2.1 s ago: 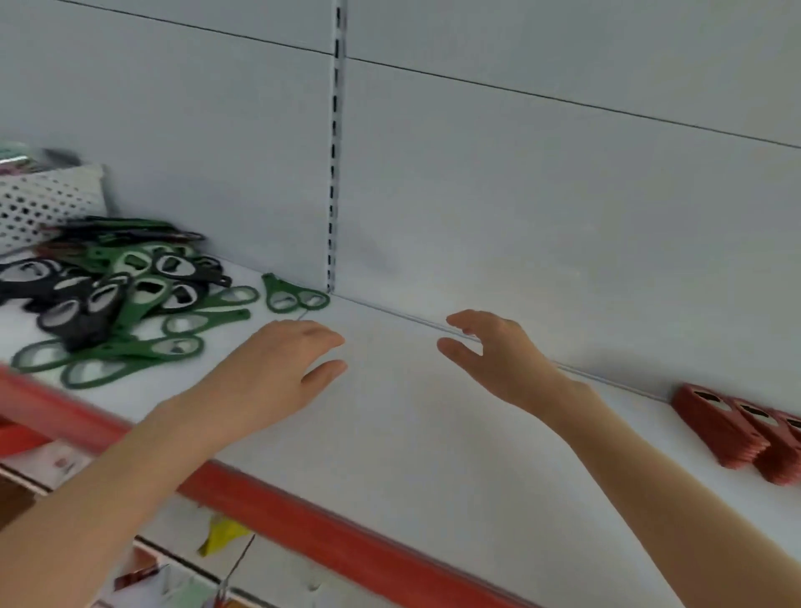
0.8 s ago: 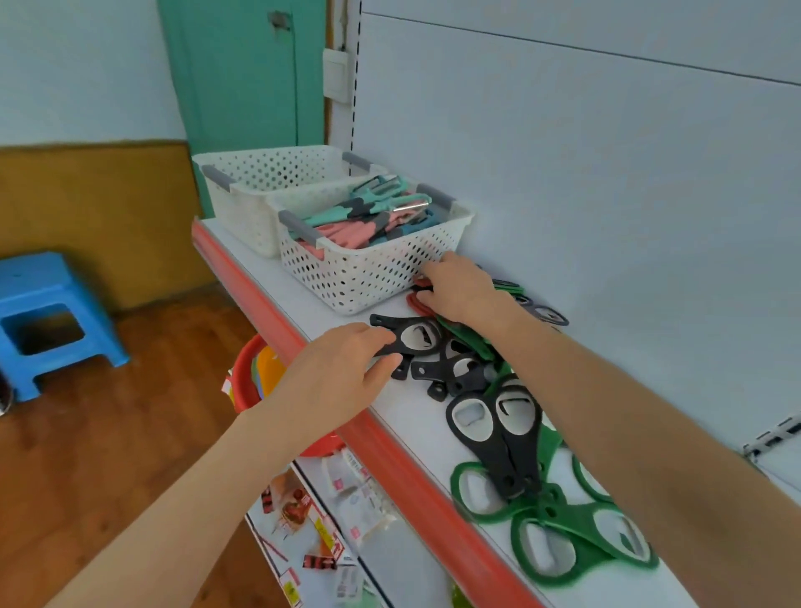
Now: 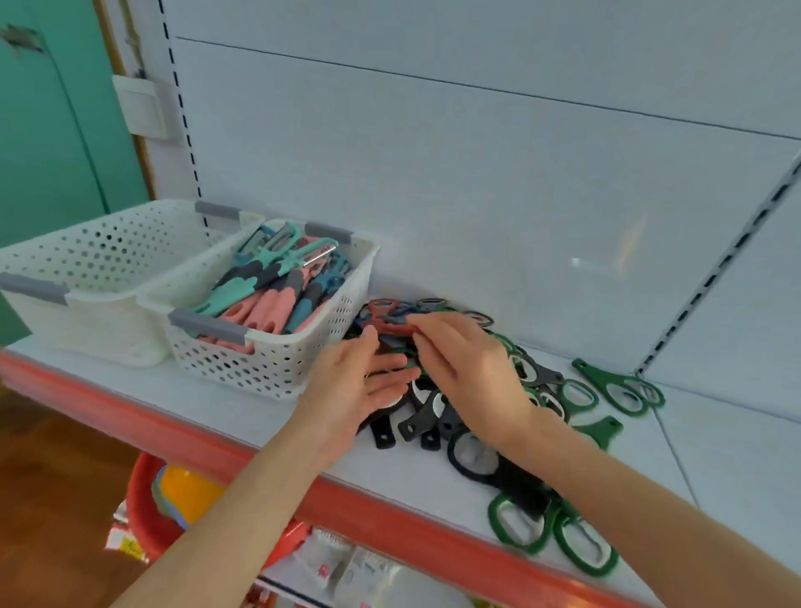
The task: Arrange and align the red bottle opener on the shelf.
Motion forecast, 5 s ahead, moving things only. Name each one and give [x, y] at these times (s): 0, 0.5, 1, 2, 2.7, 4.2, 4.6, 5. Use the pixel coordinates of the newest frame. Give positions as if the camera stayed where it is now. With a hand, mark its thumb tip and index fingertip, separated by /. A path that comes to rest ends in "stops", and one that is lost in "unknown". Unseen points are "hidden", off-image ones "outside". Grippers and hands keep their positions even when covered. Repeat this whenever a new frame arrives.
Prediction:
stack of red bottle openers: [390, 326] [353, 392] [349, 390] [348, 389] [393, 375] [382, 367] [378, 373] [382, 374]
blue bottle opener: hidden [362, 354] [393, 421] stops
left hand: [377, 328]/[402, 342] [370, 357]/[380, 328] [359, 356]/[374, 338] [349, 353]/[359, 339] [370, 313]/[394, 313] [373, 315]/[377, 308] [353, 314]/[368, 327] [366, 314]/[382, 329]
right hand: [420, 337]/[409, 318] [427, 312]/[419, 310] [413, 349]/[409, 332] [405, 317]/[434, 336] [395, 342]/[393, 352] [433, 385]/[423, 353] [481, 368]/[500, 383] [419, 330]/[436, 323]

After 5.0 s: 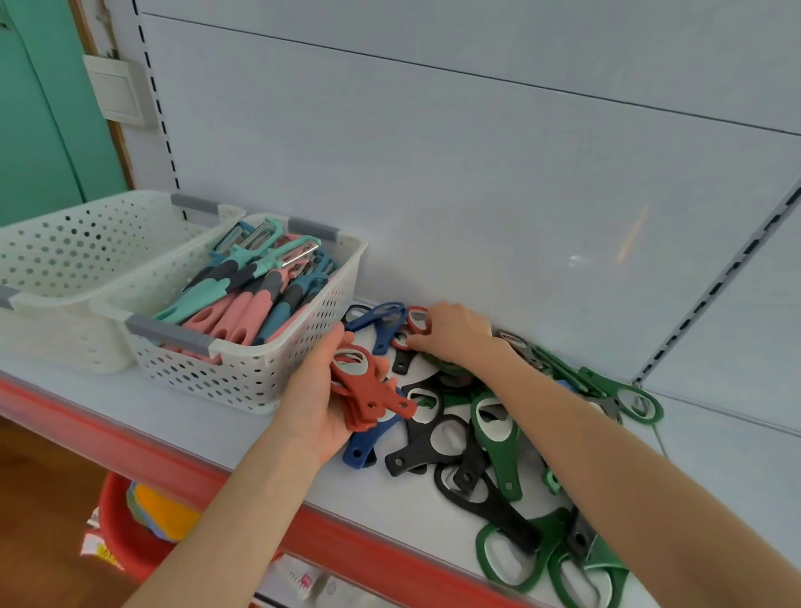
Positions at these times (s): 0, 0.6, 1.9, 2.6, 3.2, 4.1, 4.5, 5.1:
stack of red bottle openers: [363, 386] [380, 383] [406, 375] [400, 387] [406, 382] [431, 418] [551, 425] outside
left hand: [348, 321]/[364, 337] [382, 315]/[390, 326] [399, 339]/[386, 317] [382, 307]/[397, 327] [413, 346]/[419, 342] [436, 372]/[433, 353] [568, 391]/[536, 350] outside
right hand: [407, 335]/[426, 327] [403, 379]/[394, 374] [491, 368]/[481, 351] [472, 362]/[455, 356] [443, 355]/[425, 345] [473, 405]/[454, 382] [561, 459]/[538, 417] outside

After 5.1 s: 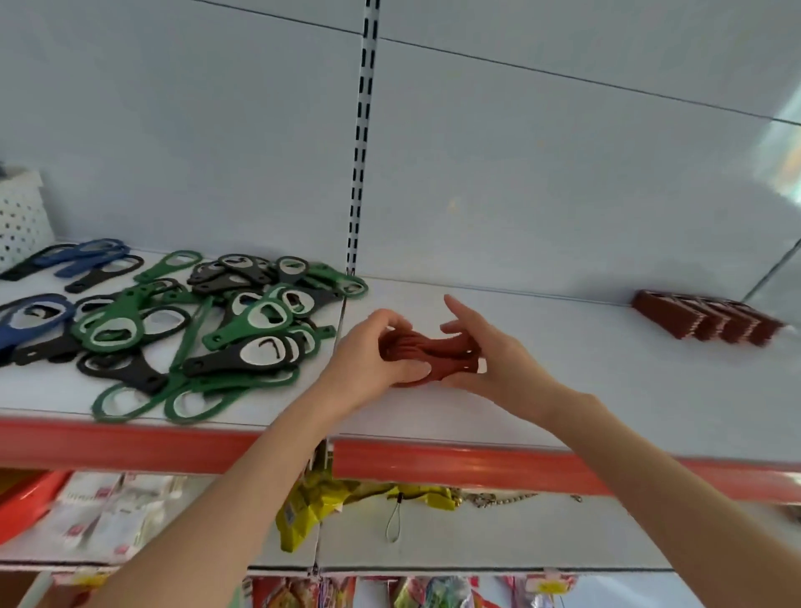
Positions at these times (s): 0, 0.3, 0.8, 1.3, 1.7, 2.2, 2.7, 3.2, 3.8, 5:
stack of red bottle openers: [429, 356] [443, 370] [438, 361] [443, 363] [431, 356] [429, 355] [475, 333] [607, 344] [678, 350] [652, 308]
left hand: [433, 365]/[417, 324] [435, 369]/[420, 322] [430, 358]/[408, 311] [435, 359]/[419, 317] [411, 360]/[410, 323] [413, 350]/[416, 330] [457, 315]/[456, 319] [590, 319]/[585, 325] [647, 318]/[640, 329] [620, 330]/[605, 320]
right hand: [441, 379]/[442, 297] [462, 349]/[465, 320] [465, 357]/[453, 327] [459, 382]/[452, 347] [456, 376]/[452, 338] [459, 367]/[450, 342] [480, 360]/[483, 330] [617, 371]/[619, 351] [687, 373]/[691, 367] [651, 329]/[663, 325]

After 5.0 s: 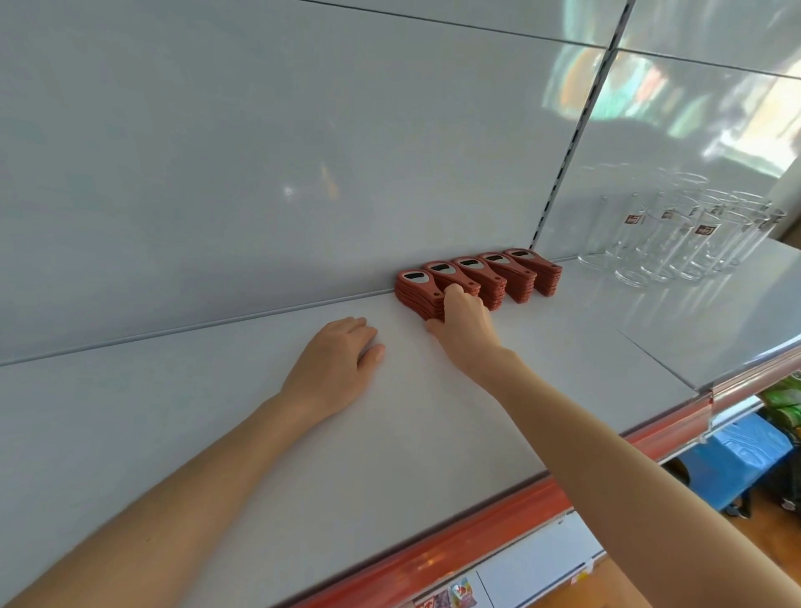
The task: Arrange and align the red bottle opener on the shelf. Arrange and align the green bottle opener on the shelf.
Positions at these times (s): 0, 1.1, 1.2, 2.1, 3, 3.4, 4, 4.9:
left hand: [383, 336]/[377, 320] [381, 337]/[373, 330] [383, 337]/[372, 332] [382, 338]/[360, 352] outside unknown
right hand: [429, 317]/[441, 309] [428, 311]/[442, 306] [427, 314]/[441, 305] [436, 300]/[456, 306] outside outside outside outside

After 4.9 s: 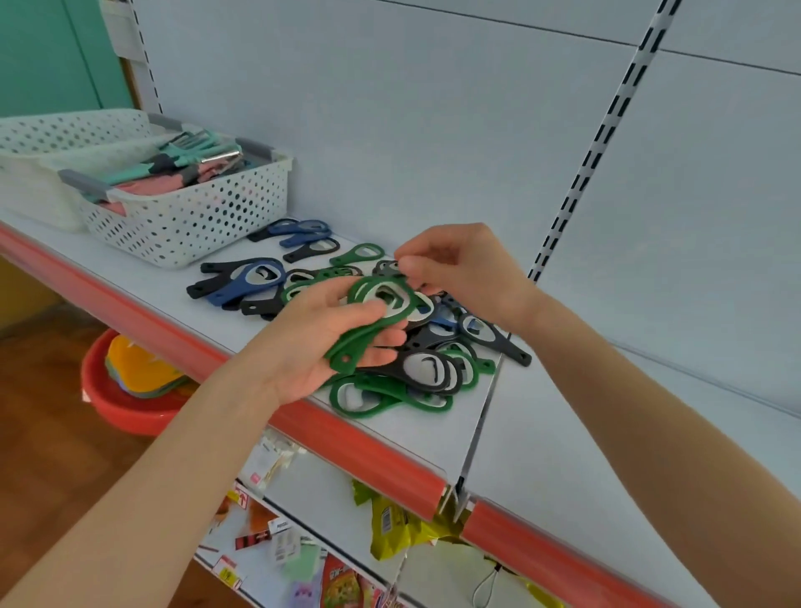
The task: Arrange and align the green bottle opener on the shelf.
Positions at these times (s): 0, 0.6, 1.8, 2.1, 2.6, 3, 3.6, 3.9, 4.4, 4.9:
stack of green bottle openers: [370, 318] [308, 294] [254, 276] [244, 272] [258, 276] [232, 275] [228, 274] [232, 274] [263, 280] [282, 299]
left hand: [392, 300]/[404, 288] [347, 295]/[358, 255] [309, 283]/[325, 254] [308, 275]/[318, 239] [330, 284]/[327, 242] [314, 255]/[325, 238] [309, 257]/[312, 236] [307, 262]/[325, 243] [333, 263]/[354, 240] [350, 272]/[353, 255]
right hand: [399, 265]/[393, 266] [414, 381]/[410, 344] [357, 289]/[370, 297] [377, 293]/[395, 284] [389, 392]/[390, 357] [402, 345]/[405, 341] [356, 373]/[367, 355] [423, 362]/[435, 380] [369, 297]/[365, 308] [433, 365]/[440, 377]

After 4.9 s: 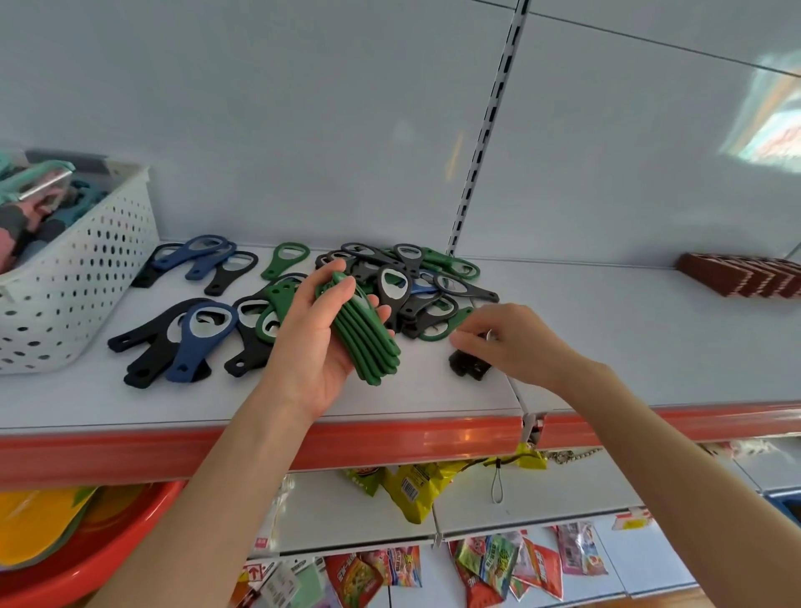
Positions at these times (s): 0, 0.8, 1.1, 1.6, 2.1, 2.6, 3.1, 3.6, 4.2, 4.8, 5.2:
stack of green bottle openers: [358, 330] [373, 337] [382, 314] [384, 326] [389, 339] [410, 347] [414, 308] [599, 285] [644, 334] [634, 328] [636, 327]
black bottle opener: [476, 365] [495, 356] [495, 356] [504, 353] [509, 342] [574, 358] stops
black bottle opener: [461, 361] [476, 339] stops
left hand: [357, 278]/[353, 259] [380, 288]/[375, 263] [380, 270]/[364, 249] [370, 275]/[368, 259] [384, 283]/[375, 267] [402, 289]/[394, 279] [407, 272]/[385, 251] [609, 253]/[566, 228] [648, 335]/[627, 302] [616, 327]/[591, 280] [621, 326]/[604, 276]
right hand: [450, 332]/[453, 340] [496, 259]/[498, 254] [433, 296]/[437, 294] [468, 367]/[470, 358] [477, 347]/[510, 351] [484, 268]/[478, 275] [486, 311]/[454, 302] [621, 281]/[583, 296] [656, 353]/[641, 304] [655, 343]/[636, 303] [657, 340]/[637, 306]

